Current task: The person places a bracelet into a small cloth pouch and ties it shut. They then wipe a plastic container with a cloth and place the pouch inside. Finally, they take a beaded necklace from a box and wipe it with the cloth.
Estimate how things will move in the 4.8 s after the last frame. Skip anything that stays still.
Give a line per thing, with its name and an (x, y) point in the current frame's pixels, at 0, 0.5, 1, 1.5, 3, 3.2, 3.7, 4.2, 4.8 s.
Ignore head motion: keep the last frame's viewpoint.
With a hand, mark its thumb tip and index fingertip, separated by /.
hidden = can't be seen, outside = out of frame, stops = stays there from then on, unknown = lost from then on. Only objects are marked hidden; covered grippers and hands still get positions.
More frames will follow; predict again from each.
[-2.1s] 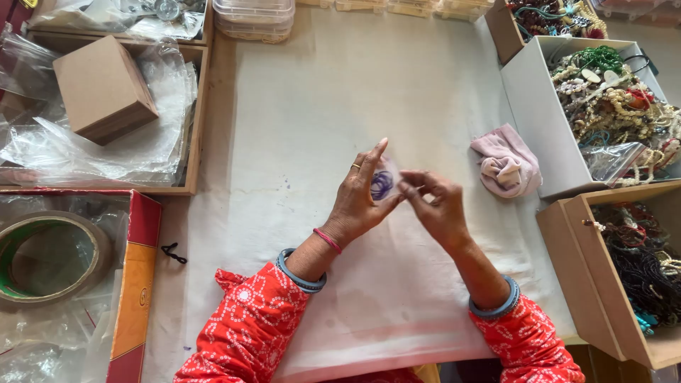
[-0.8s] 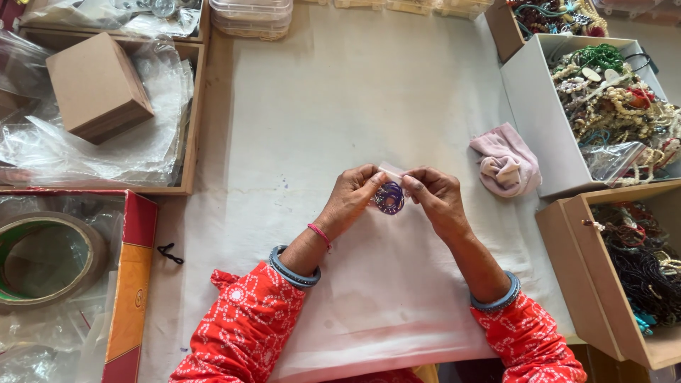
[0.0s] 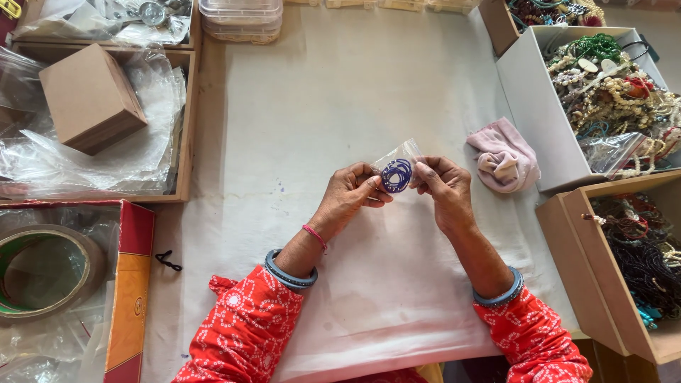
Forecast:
beige drawstring cloth pouch: hidden hidden hidden hidden hidden hidden outside (317, 143) (303, 196)
left hand: (378, 174)/(384, 179) (375, 177)/(376, 163) (394, 208)/(395, 189) (390, 207)/(394, 189) outside outside unknown
right hand: (422, 165)/(415, 163) (427, 168)/(429, 157) (427, 172)/(422, 160) (429, 171)/(428, 155) (416, 174)/(414, 163) (415, 173)/(414, 160) (414, 169)/(414, 158) (419, 176)/(418, 162) (419, 176)/(418, 164)

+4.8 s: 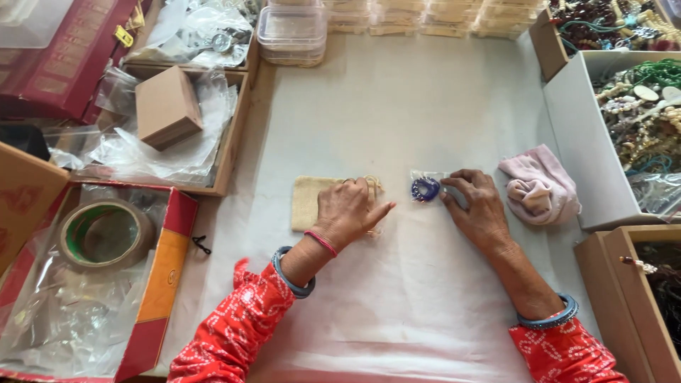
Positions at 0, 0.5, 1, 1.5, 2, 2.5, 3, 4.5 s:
purple bracelet in small clear bag: (426, 188) (426, 188) (426, 188) (426, 188) (426, 188) (426, 188) (426, 188) (451, 189)
beige drawstring cloth pouch: (322, 202) (341, 197) (390, 210) (396, 214) (393, 211) (393, 205) stops
left hand: (393, 201)/(362, 200) (376, 188)/(374, 192) (386, 193)/(380, 194) (405, 252)/(413, 171) (403, 248)/(406, 170) (395, 231)/(401, 178) (398, 227)/(396, 169) (398, 226)/(393, 166)
right hand: (442, 194)/(443, 182) (437, 200)/(435, 185) (416, 221)/(414, 212) (417, 223)/(414, 215) (415, 227)/(412, 218) (462, 181)/(470, 170) (444, 198)/(459, 161) (458, 188)/(470, 178)

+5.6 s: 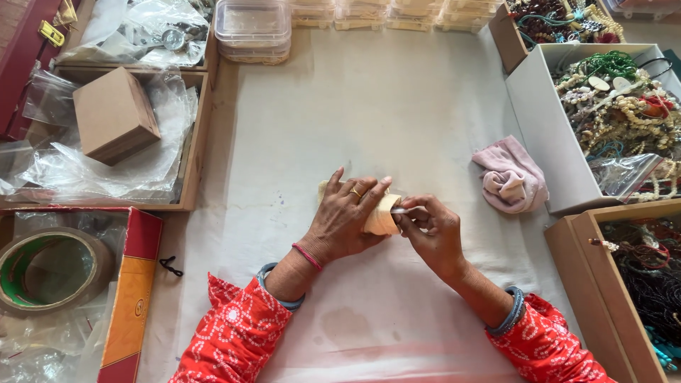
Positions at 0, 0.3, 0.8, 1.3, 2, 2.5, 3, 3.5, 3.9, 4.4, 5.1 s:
beige drawstring cloth pouch: (375, 213) (353, 206) (353, 206) (348, 220) (368, 219) (376, 233) (370, 219) (354, 208) (342, 202) (357, 200) (399, 206)
pink wiping cloth: (511, 177) (511, 177) (511, 177) (511, 177) (511, 177) (511, 177) (511, 177) (511, 177) (511, 177) (511, 177) (492, 162)
left hand: (387, 235)/(387, 176) (402, 224)/(380, 201) (401, 222)/(389, 223) (407, 232)/(399, 229) (368, 187)/(365, 194) (395, 211)/(403, 200) (364, 177)/(373, 180) (335, 157)/(341, 165) (301, 139)/(308, 153) (318, 152)/(308, 139) (387, 226)/(388, 189)
right hand: (399, 217)/(404, 207) (401, 219)/(397, 209) (403, 224)/(401, 216) (397, 235)/(389, 225) (404, 227)/(396, 224) (410, 236)/(405, 235) (396, 220)/(402, 194) (408, 209)/(406, 203) (412, 200)/(413, 198) (429, 186)/(432, 170) (482, 177)/(490, 155)

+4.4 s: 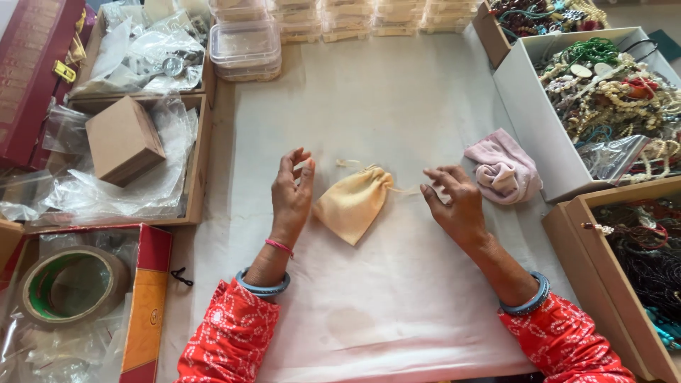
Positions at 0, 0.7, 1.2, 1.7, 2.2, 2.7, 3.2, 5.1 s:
beige drawstring cloth pouch: (353, 204) (389, 206) (357, 228) (357, 228) (383, 203) (406, 190) (411, 185) (425, 175)
pink wiping cloth: (503, 169) (489, 156) (363, 199) (491, 209) (517, 226) stops
left hand: (311, 161)/(302, 149) (384, 227)/(383, 191) (344, 197)/(345, 171) (345, 202)/(347, 189) (348, 199)/(346, 181) (349, 208)/(346, 188) (349, 223)/(346, 203) unknown
right hand: (423, 185)/(424, 169) (479, 172)/(485, 149) (375, 223)/(363, 210) (456, 228)/(460, 199) (421, 194)/(431, 179) (437, 188)/(452, 168) (443, 177)/(464, 155) (454, 177)/(465, 159)

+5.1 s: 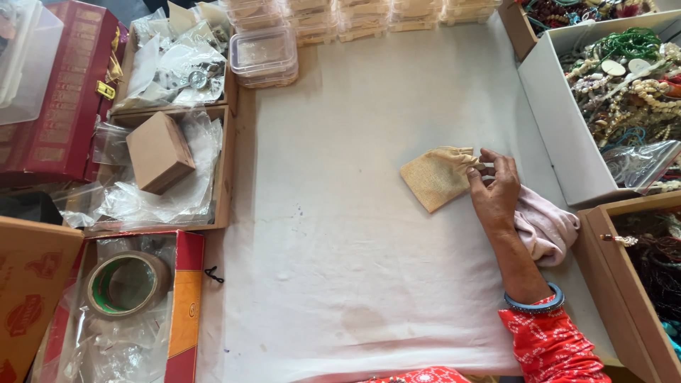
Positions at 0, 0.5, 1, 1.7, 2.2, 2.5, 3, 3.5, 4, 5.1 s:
pink wiping cloth: (545, 228) (545, 228) (545, 228) (482, 180) (381, 198) (369, 170) (380, 208) (361, 188) (380, 192) (394, 211)
small clear plastic lidded container: hidden hidden (205, 321) (386, 182) (385, 178) (381, 189) (384, 181) (378, 168) (364, 177) (362, 179)
right hand: (470, 170)/(482, 151) (469, 170)/(479, 152) (462, 176)/(477, 148) (484, 198)/(493, 179) (390, 217)/(380, 199) (380, 186)/(372, 168) (397, 223)/(388, 203) (383, 202)/(370, 183) (394, 195)/(385, 177) (392, 239)/(384, 202)

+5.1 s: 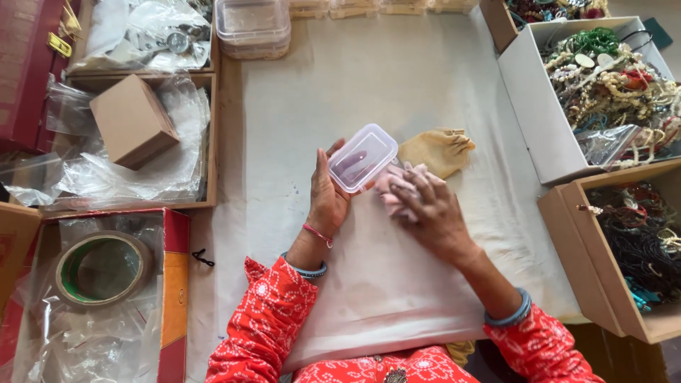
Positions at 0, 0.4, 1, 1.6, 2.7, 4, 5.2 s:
pink wiping cloth: (400, 189) (396, 143) (400, 173) (384, 183) (353, 201) (357, 156) (399, 161)
small clear plastic lidded container: (362, 159) (361, 158) (352, 158) (356, 163) (347, 147) (348, 167) (348, 166)
left hand: (318, 150)/(340, 137) (332, 154)/(347, 149) (323, 154)/(335, 150) (329, 162)/(345, 154) (339, 159)/(348, 146) (350, 183)/(320, 131) (327, 151)/(336, 154)
right hand: (392, 219)/(390, 181) (388, 164)/(397, 138) (388, 191)/(379, 174) (381, 196)/(377, 175) (356, 214)/(342, 193) (353, 169)/(346, 146) (394, 176)/(395, 155)

